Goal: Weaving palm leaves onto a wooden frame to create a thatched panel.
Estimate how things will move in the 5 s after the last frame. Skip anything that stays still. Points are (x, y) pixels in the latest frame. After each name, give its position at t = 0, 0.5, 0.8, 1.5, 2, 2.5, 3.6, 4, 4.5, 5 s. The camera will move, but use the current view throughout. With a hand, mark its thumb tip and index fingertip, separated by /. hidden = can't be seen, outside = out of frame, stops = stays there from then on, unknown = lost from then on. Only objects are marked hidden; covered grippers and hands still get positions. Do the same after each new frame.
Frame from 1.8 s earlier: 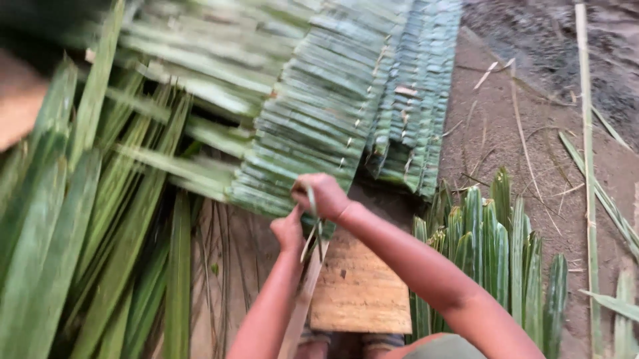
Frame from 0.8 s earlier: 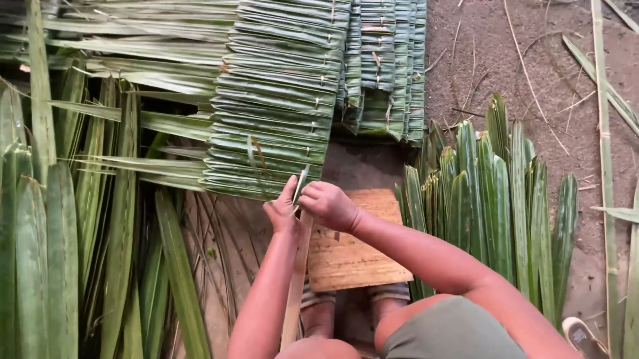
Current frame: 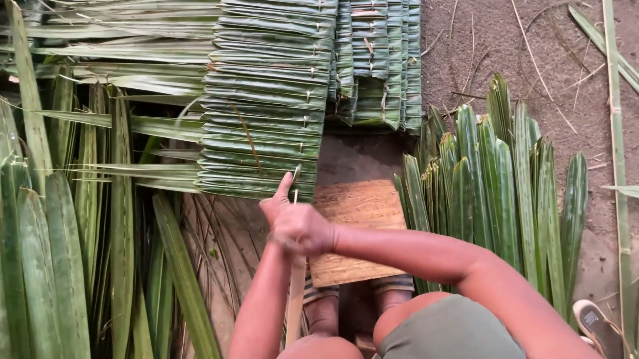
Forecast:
palm thatch panel on wooden slat: (266, 95) (266, 101) (266, 101) (292, 70) (306, 74) (265, 131) (220, 114) (213, 89) (276, 132) (286, 214)
thin pale stitching strip: (285, 242) (211, 306) (187, 308) (286, 275) stops
left hand: (288, 178)/(286, 190) (283, 177)/(282, 182) (282, 182)/(283, 193) (288, 251)/(290, 246) (313, 223)/(314, 226) (275, 303)/(267, 291) (259, 345)/(257, 342) (271, 336)/(272, 339) outside unknown
right hand: (279, 244)/(281, 246) (261, 330)/(292, 327) (260, 334)/(288, 336) (297, 188)/(304, 152) (336, 210)/(336, 187) (462, 279)/(455, 259) (279, 272)/(272, 259) (281, 303)/(246, 309) (274, 344)/(260, 342) outside

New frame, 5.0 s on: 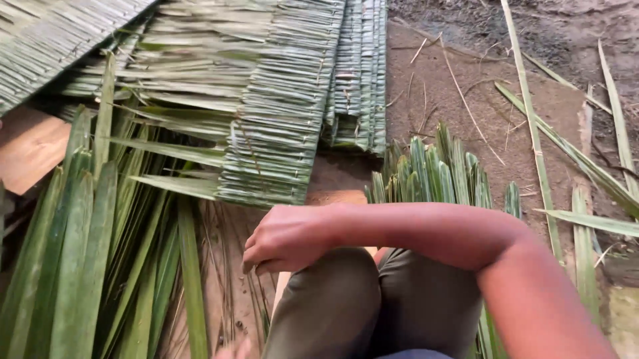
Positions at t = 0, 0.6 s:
palm thatch panel on wooden slat: (285, 110) (268, 92)
right hand: (266, 269)/(260, 264) (471, 209)/(466, 204)

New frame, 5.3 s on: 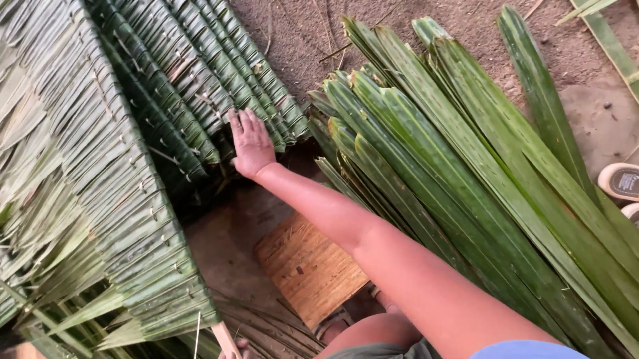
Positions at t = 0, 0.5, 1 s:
right hand: (233, 162)/(233, 110) (215, 177)/(198, 158) (219, 177)/(202, 156)

